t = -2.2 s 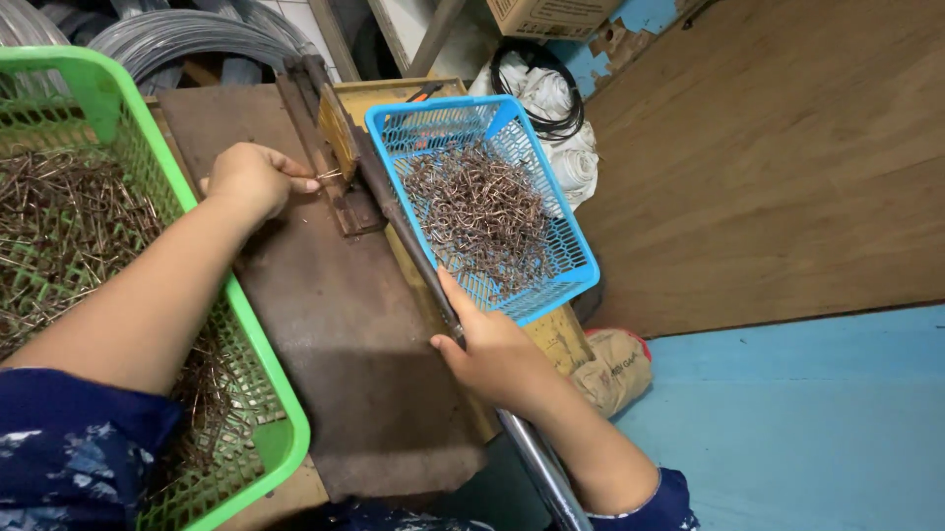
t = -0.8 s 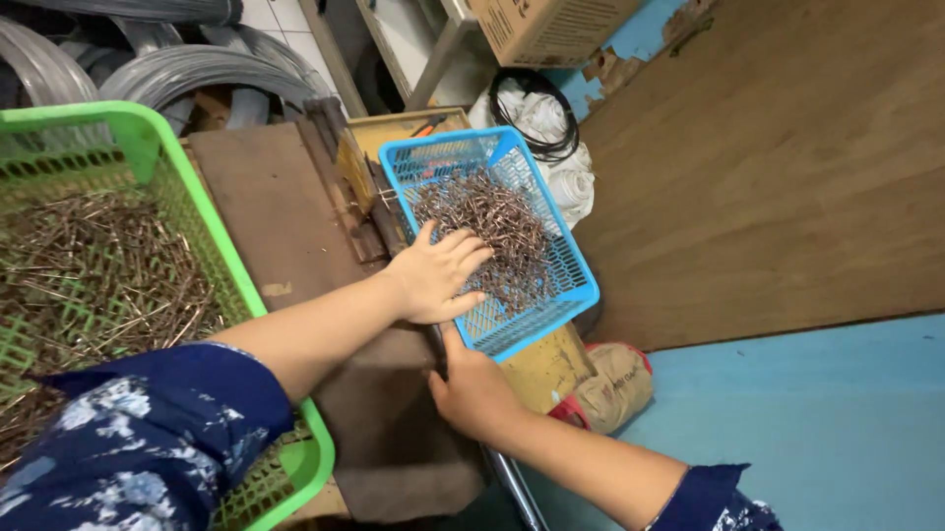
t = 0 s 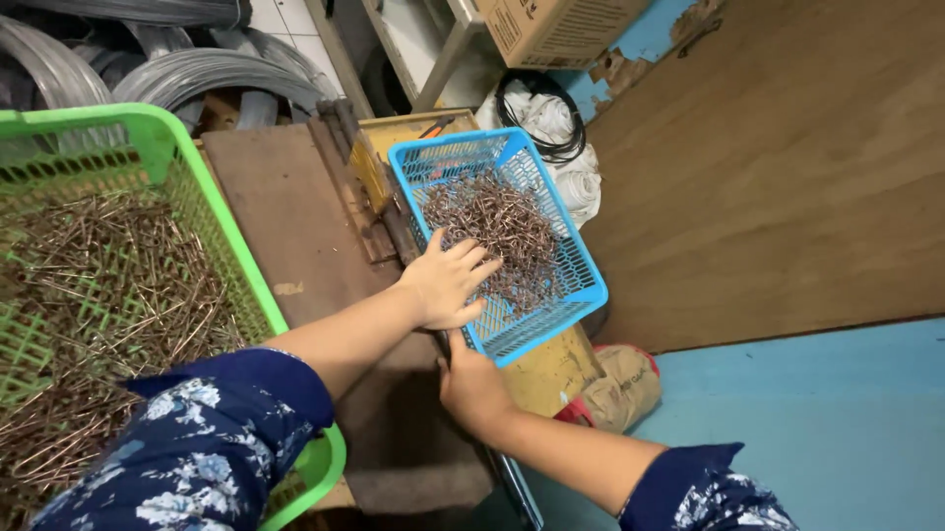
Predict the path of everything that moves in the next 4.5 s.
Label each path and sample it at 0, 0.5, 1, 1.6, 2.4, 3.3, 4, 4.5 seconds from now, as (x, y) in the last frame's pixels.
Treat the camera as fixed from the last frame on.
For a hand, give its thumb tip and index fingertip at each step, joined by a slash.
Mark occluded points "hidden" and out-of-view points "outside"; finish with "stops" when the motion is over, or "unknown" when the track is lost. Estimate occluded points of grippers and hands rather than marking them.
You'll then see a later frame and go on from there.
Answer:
long metal press lever: (444, 342) (439, 334) (437, 331) (501, 281) (437, 337) (454, 311) (452, 320) (446, 326)
left hand: (481, 304)/(495, 258) (440, 275)/(444, 262) (352, 210)/(346, 201) (349, 262)/(342, 256) (339, 225)/(321, 189) (221, 332)/(201, 297) (195, 340)/(161, 297) (132, 304)/(102, 246)
right hand: (445, 367)/(452, 328) (442, 371)/(451, 311) (435, 369)/(440, 305) (484, 304)/(479, 230) (432, 377)/(441, 311) (445, 340)/(456, 290) (447, 349)/(456, 295) (441, 356)/(455, 301)

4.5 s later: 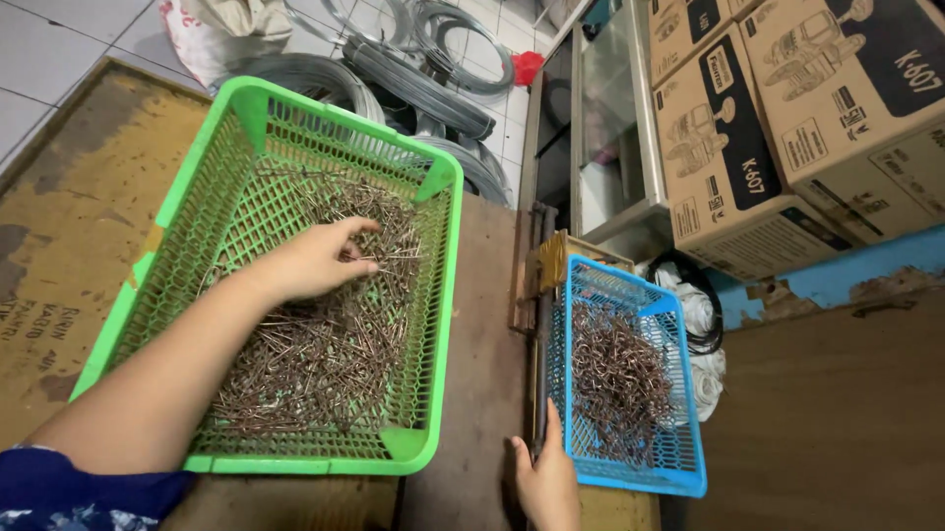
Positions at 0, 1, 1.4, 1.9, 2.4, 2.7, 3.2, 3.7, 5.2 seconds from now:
long metal press lever: (537, 420) (538, 422) (540, 435) (588, 431) (577, 428) (572, 429) (565, 427) (555, 419) (533, 424)
small bunch of copper wire pieces: (375, 261) (358, 240) (453, 270) (494, 273) (518, 277) (519, 283) (540, 282) hidden (534, 301)
left hand: (372, 268)/(375, 225) (358, 236)/(371, 237) (428, 272)/(428, 275) (489, 276)/(486, 270) (507, 268)/(508, 270) (511, 275)/(510, 264) (517, 275)/(514, 257) (607, 296)/(601, 271) (589, 421)/(615, 390)
right hand: (520, 445)/(556, 404) (518, 446)/(555, 406) (523, 456)/(559, 400) (563, 452)/(589, 383) (559, 449)/(581, 388) (551, 454)/(580, 395) (550, 457)/(574, 398) (545, 449)/(570, 404) (523, 453)/(535, 451)

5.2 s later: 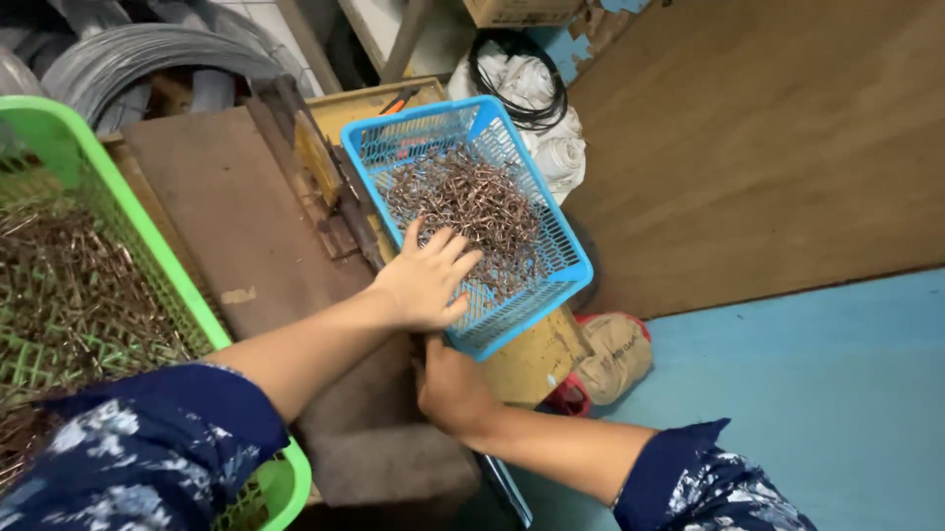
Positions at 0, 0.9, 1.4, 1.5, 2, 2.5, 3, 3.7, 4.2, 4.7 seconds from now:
long metal press lever: (415, 336) (411, 346) (461, 311) (470, 302) (416, 350) (416, 346) (427, 330) (427, 317) (421, 325) (423, 327)
small bunch of copper wire pieces: (334, 214) (332, 240) (332, 253) (336, 262) hidden hidden hidden hidden hidden hidden
left hand: (464, 299)/(473, 252) (297, 200)/(285, 196) (312, 246)/(302, 236) (314, 260)/(304, 250) (244, 293)/(239, 294) (274, 243)/(262, 214) (275, 310)/(274, 296) (158, 358)/(76, 295) (71, 366)/(60, 357) outside
right hand: (422, 366)/(434, 354) (410, 377)/(414, 310) (453, 342)/(440, 247) (462, 331)/(446, 238) (414, 386)/(419, 319) (418, 380)/(425, 313) (428, 366)/(434, 304) (432, 350)/(434, 293) (424, 356)/(428, 296) (425, 359)/(432, 296)

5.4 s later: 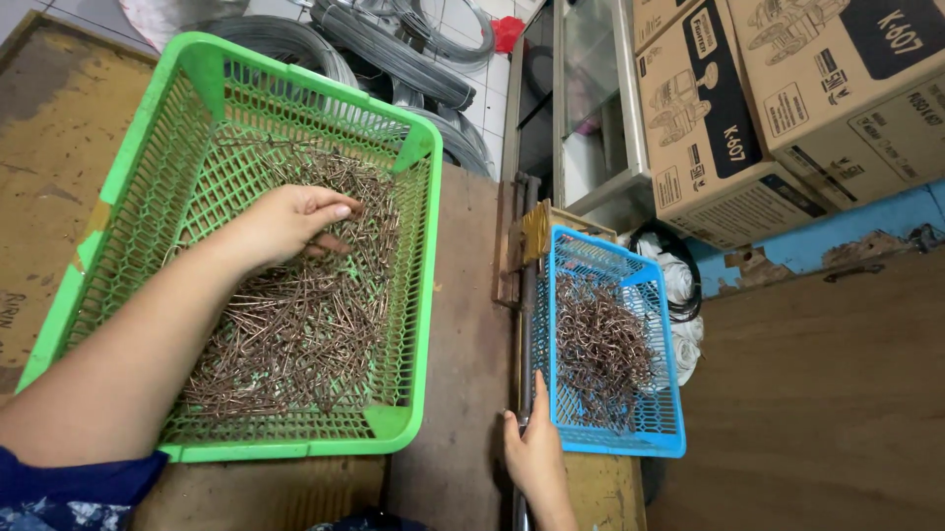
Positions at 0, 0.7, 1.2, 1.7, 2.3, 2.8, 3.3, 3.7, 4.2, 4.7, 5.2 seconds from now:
long metal press lever: (526, 394) (523, 393) (540, 400) (584, 390) (572, 391) (549, 392) (551, 396) (546, 396) (532, 399) (524, 400) (517, 404)
small bunch of copper wire pieces: (349, 212) (329, 199) (420, 216) (483, 245) (498, 249) (523, 251) (517, 252) (520, 254) (531, 261) hidden hidden
left hand: (343, 216)/(359, 212) (315, 196)/(324, 186) (408, 223)/(408, 223) (478, 245)/(472, 240) (495, 243)/(493, 249) (503, 239)/(502, 226) (498, 249)/(495, 250) (498, 248)/(498, 250) (595, 393)/(600, 358) (575, 394)/(599, 365) (566, 393)/(598, 365)
right hand: (513, 419)/(543, 375) (509, 418)/(542, 374) (526, 425)/(555, 367) (564, 412)/(584, 346) (555, 410)/(574, 352) (537, 420)/(557, 364) (536, 418)/(559, 363) (532, 420)/(555, 368) (517, 421)/(541, 386) (523, 436)/(535, 402) (513, 419)/(524, 411)

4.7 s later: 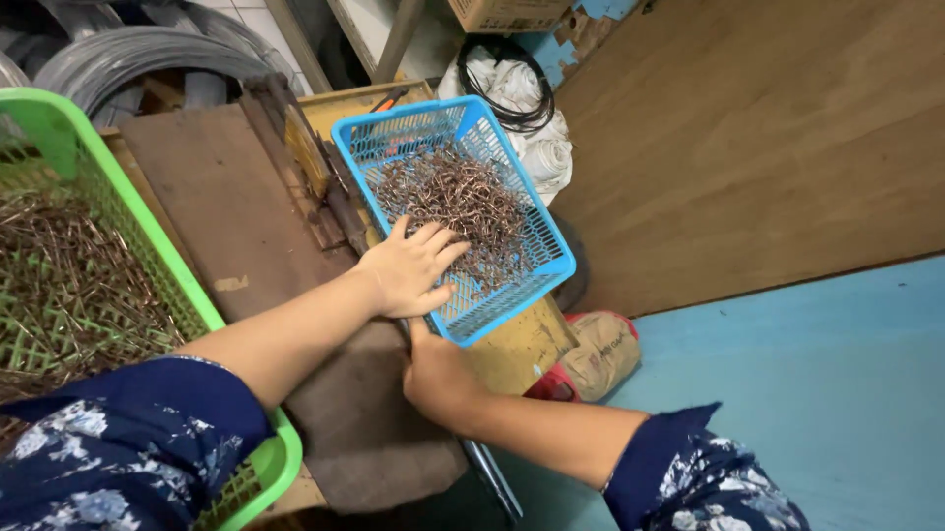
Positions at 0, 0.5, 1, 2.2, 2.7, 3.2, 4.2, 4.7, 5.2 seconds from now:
long metal press lever: (405, 327) (404, 332) (403, 325) (451, 264) (405, 326) (401, 321) (418, 299) stops
left hand: (451, 289)/(461, 244) (445, 291)/(461, 244) (401, 248)/(389, 224) (273, 239)/(250, 242) (283, 142)/(273, 91) (295, 250)/(303, 225) (161, 332)/(86, 313) (72, 359)/(49, 331) (48, 301)/(56, 291)
right hand: (420, 364)/(417, 321) (405, 351)/(416, 332) (403, 351)/(410, 292) (446, 289)/(432, 204) (407, 356)/(410, 287) (401, 352)/(401, 288) (426, 330)/(425, 274) stops

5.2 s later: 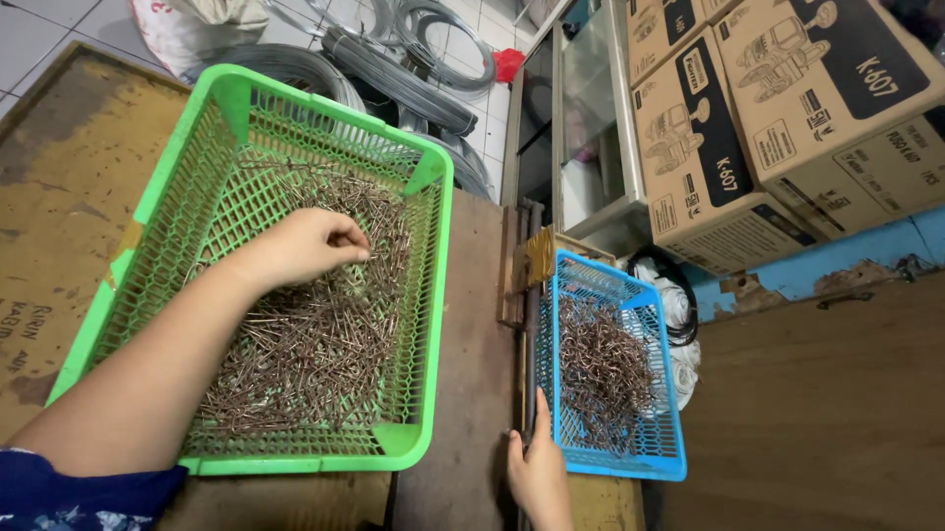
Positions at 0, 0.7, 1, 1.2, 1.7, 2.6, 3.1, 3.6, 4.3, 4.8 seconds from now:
long metal press lever: (529, 410) (529, 410) (530, 412) (529, 412) (530, 412) (531, 410) (546, 417) (584, 418) (576, 422) (562, 427)
small bunch of copper wire pieces: hidden hidden (365, 262) (377, 247) (360, 275) (428, 274) (469, 273) (482, 259) (478, 267) (495, 278)
left hand: (361, 260)/(362, 257) (345, 292)/(369, 302) (362, 272)/(374, 264) (378, 258)/(375, 251) (360, 266)/(332, 236) (320, 287)/(314, 296) (438, 266)/(447, 262) (466, 255)/(465, 244) (467, 261)/(461, 255) (491, 274)/(490, 268)
right hand: (519, 440)/(544, 393) (518, 440)/(543, 392) (520, 441)/(544, 393) (520, 440)/(544, 392) (520, 441)/(545, 392) (518, 439)/(547, 389) (535, 444)/(559, 383) (567, 440)/(584, 377) (562, 445)/(579, 381) (551, 452)/(568, 392)

